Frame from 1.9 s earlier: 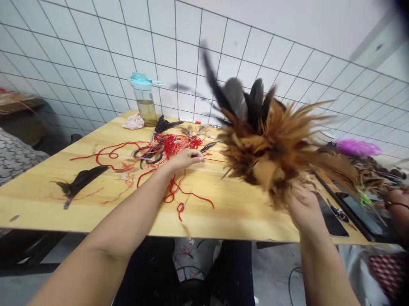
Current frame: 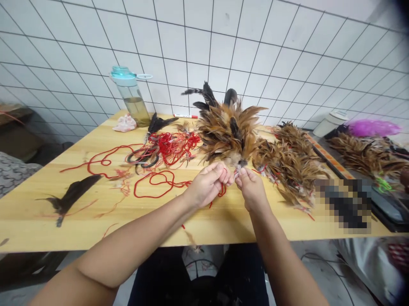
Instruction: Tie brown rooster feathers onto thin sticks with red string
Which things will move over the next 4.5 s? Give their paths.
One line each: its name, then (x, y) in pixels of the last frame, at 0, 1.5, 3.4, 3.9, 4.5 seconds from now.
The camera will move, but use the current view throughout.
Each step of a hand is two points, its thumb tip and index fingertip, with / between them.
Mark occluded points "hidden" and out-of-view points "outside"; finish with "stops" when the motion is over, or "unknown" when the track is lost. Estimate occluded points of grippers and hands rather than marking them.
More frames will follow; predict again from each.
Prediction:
brown feather duster on a thin stick: (230, 139) (218, 140) (291, 167) (238, 150) (228, 155)
left hand: (226, 164)/(221, 180) (229, 168)/(229, 169) (252, 167)/(253, 164) (233, 173)/(235, 173) (230, 179)/(235, 182)

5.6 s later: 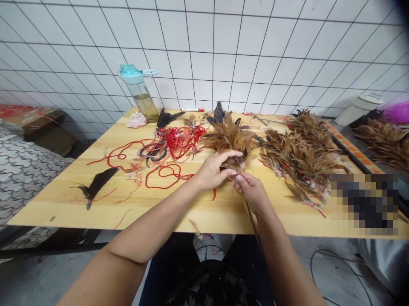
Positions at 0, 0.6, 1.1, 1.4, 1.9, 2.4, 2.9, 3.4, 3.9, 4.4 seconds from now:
brown feather duster on a thin stick: (229, 143) (250, 139) (253, 135) (259, 134) (250, 137) (240, 143) (231, 142) (229, 142) (231, 143) (239, 142)
left hand: (234, 171)/(242, 157) (236, 179)/(245, 164) (242, 171)/(241, 174) (238, 172)/(243, 157) (243, 172)/(242, 177) (248, 178)/(248, 176) (247, 173)/(246, 172) (239, 167)/(235, 173) (237, 164)/(234, 170) (241, 168)/(235, 175)
right hand: (233, 175)/(235, 184) (250, 170)/(250, 180) (252, 168)/(256, 180) (259, 168)/(257, 175) (249, 168)/(252, 180) (252, 173)/(251, 168) (246, 175)/(247, 167) (235, 176)/(239, 166) (230, 182)/(235, 166) (238, 173)/(236, 176)

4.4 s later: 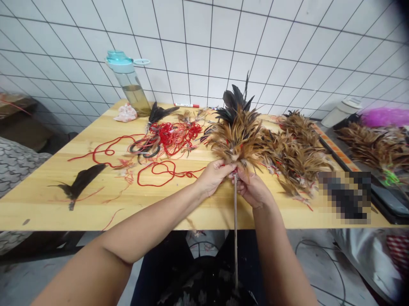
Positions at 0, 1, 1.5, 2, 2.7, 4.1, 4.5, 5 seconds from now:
brown feather duster on a thin stick: (236, 139) (236, 137) (239, 141) (233, 141) (235, 144) (224, 137) (221, 149) (223, 149)
left hand: (239, 165)/(232, 171) (235, 163)/(230, 169) (230, 165)/(226, 171) (237, 165)/(232, 168) (237, 167)/(229, 169) (227, 160)/(230, 156) (218, 145)/(214, 147) (220, 152)/(213, 157)
right hand: (236, 170)/(232, 173) (232, 163)/(235, 172) (236, 163)/(243, 171) (232, 166)/(234, 171) (226, 174)/(226, 180) (228, 173)/(231, 182) (221, 177)/(226, 184) (221, 177)/(225, 185)

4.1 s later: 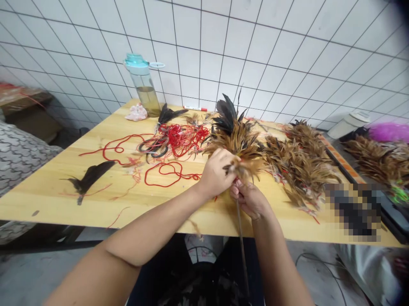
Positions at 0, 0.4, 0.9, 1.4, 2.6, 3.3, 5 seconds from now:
brown feather duster on a thin stick: (234, 143) (230, 154) (232, 154) (231, 153) (257, 140) (257, 141) (240, 142)
left hand: (236, 166)/(239, 162) (227, 150)/(223, 152) (228, 157)/(221, 162) (228, 158)/(222, 164) (224, 154)/(230, 151) (240, 164)/(239, 173) (244, 170)/(244, 168)
right hand: (236, 179)/(238, 188) (229, 182)/(232, 189) (229, 182)/(231, 190) (229, 181)/(231, 189) (251, 166)/(252, 174) (256, 164)/(256, 172) (249, 168)/(249, 173)

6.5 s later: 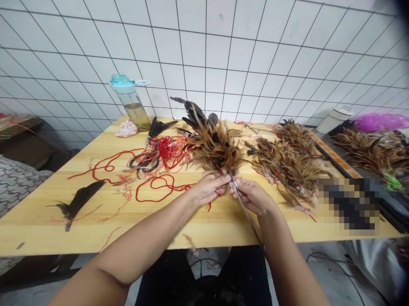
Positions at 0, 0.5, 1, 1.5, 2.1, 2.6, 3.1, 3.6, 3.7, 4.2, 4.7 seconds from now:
brown feather duster on a thin stick: (217, 150) (223, 152) (220, 149) (223, 149) (225, 149) (230, 150) (238, 152) (243, 149) (255, 145) (282, 134) (259, 143)
long red string: (173, 188) (174, 187) (175, 187) (174, 187) (174, 188) (174, 188) (175, 188) (172, 188) (172, 188) (187, 194) (187, 194)
small brown feather tuft: hidden hidden hidden hidden hidden hidden hidden hidden hidden (234, 156) (232, 148)
right hand: (234, 181)/(230, 185) (232, 183)/(229, 191) (226, 180)/(226, 188) (227, 181)/(225, 191) (229, 181)/(232, 189) (236, 181)/(233, 187) (239, 179)/(241, 186) (241, 183)/(242, 182) (251, 184)/(253, 180) (275, 176)/(274, 170) (262, 167)/(260, 167)

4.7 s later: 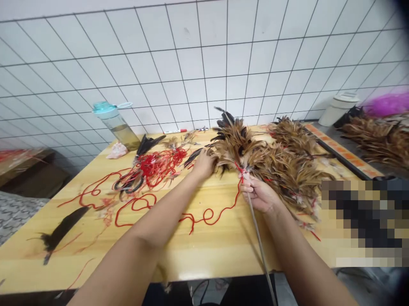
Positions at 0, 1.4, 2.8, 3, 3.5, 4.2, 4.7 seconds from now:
brown feather duster on a thin stick: (238, 150) (214, 161) (215, 160) (218, 157) (224, 159) (241, 176) (194, 223)
long red string: (176, 217) (176, 217) (176, 217) (153, 213) (180, 219) (153, 215) (154, 183)
left hand: (217, 161)/(220, 160) (224, 182)/(218, 185) (223, 183)/(220, 182) (224, 186)/(229, 194) (217, 193)/(216, 195) (183, 192)/(186, 199) (190, 157)/(189, 159)
right hand: (242, 177)/(243, 177) (222, 187)/(228, 194) (221, 191)/(229, 199) (225, 189)/(233, 199) (230, 192)/(240, 199) (259, 207)/(257, 199) (245, 234)/(239, 237)

